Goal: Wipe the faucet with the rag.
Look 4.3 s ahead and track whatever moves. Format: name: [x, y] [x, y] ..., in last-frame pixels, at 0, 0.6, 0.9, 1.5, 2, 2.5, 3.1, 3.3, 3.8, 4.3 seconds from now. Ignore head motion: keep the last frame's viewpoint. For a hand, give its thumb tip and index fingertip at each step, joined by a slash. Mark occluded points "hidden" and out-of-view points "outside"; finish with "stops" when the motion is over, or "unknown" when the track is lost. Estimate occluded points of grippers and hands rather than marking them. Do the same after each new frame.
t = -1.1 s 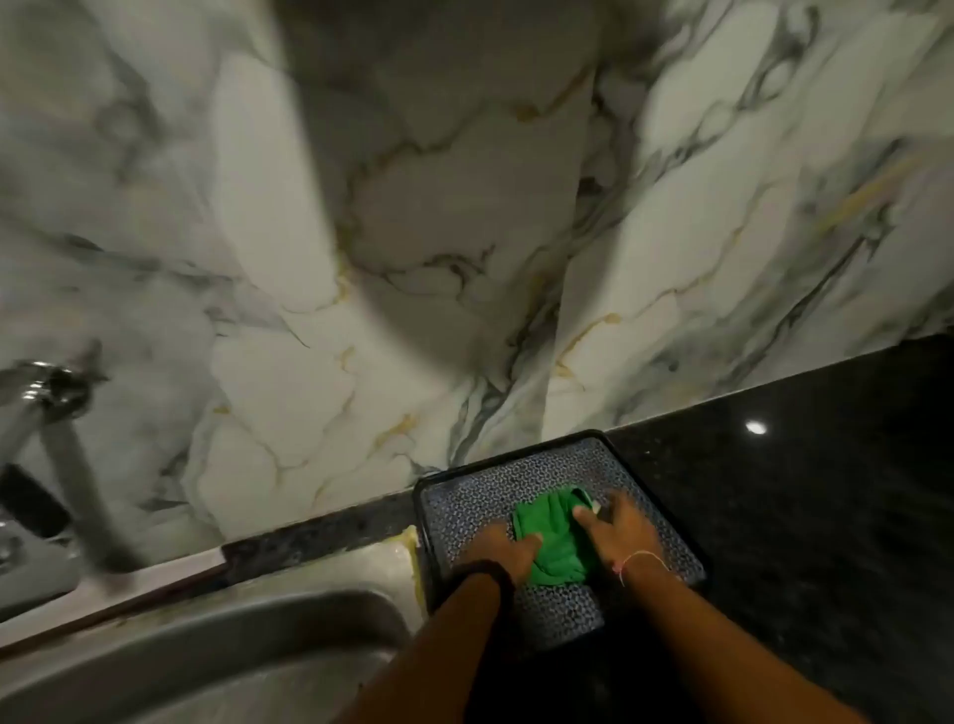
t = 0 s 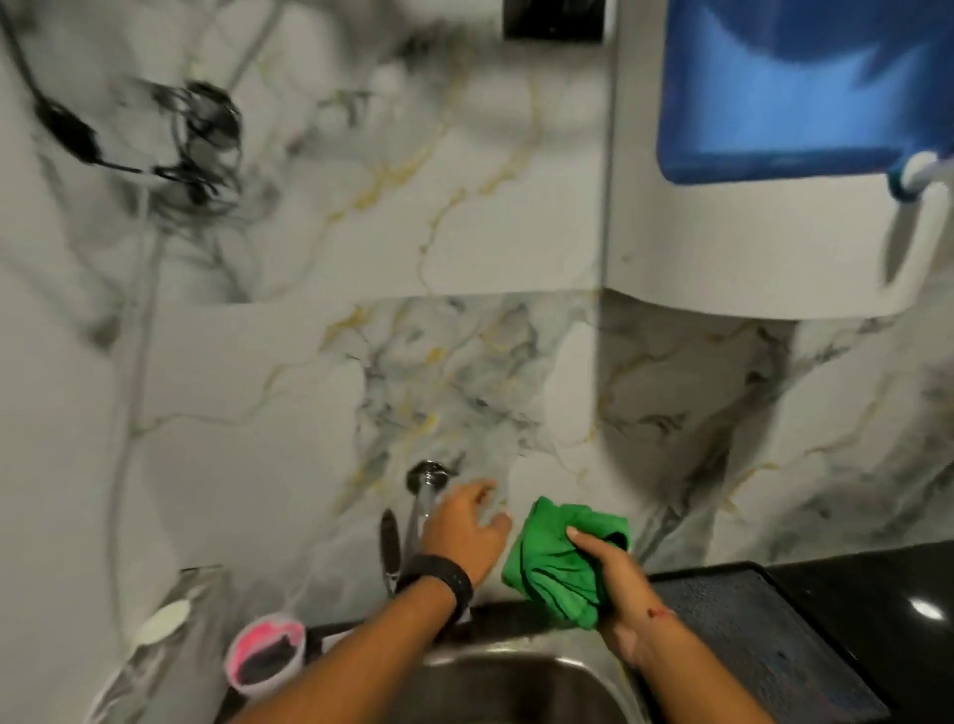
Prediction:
green rag: [563, 558] [421, 486] [427, 482] [418, 517] [409, 476] [410, 489] [426, 492] [432, 502] [417, 516] [415, 547]
left hand: [505, 514]/[498, 486] [390, 405]/[418, 360] stops
right hand: [559, 540]/[550, 541] [440, 493]/[414, 468] [434, 484]/[424, 465] [413, 510]/[401, 519] [419, 477]/[419, 464] [388, 522]/[385, 505] [415, 468]/[415, 479] [441, 460]/[419, 487] [402, 496]/[413, 507] [404, 546]/[406, 536]

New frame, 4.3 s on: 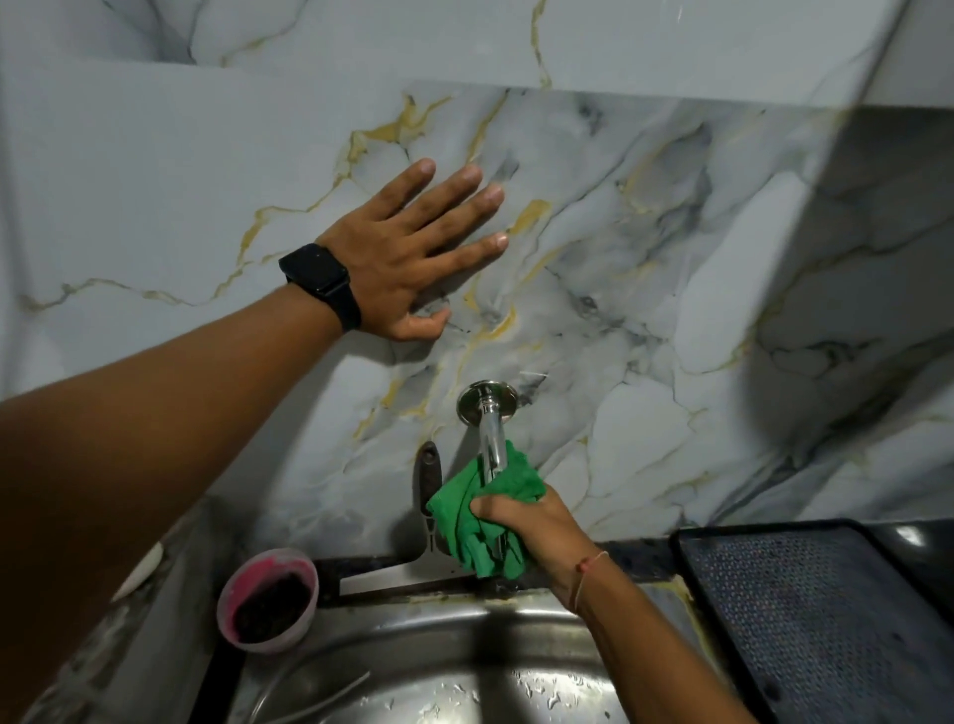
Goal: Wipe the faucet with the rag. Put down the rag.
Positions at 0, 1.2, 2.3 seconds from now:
green rag: [483, 509] [703, 679] [838, 624]
left hand: [454, 294]/[504, 217] [710, 554]/[651, 541] [828, 622]/[777, 604]
right hand: [469, 509]/[468, 491] [800, 566]/[648, 580] [857, 610]/[857, 601]

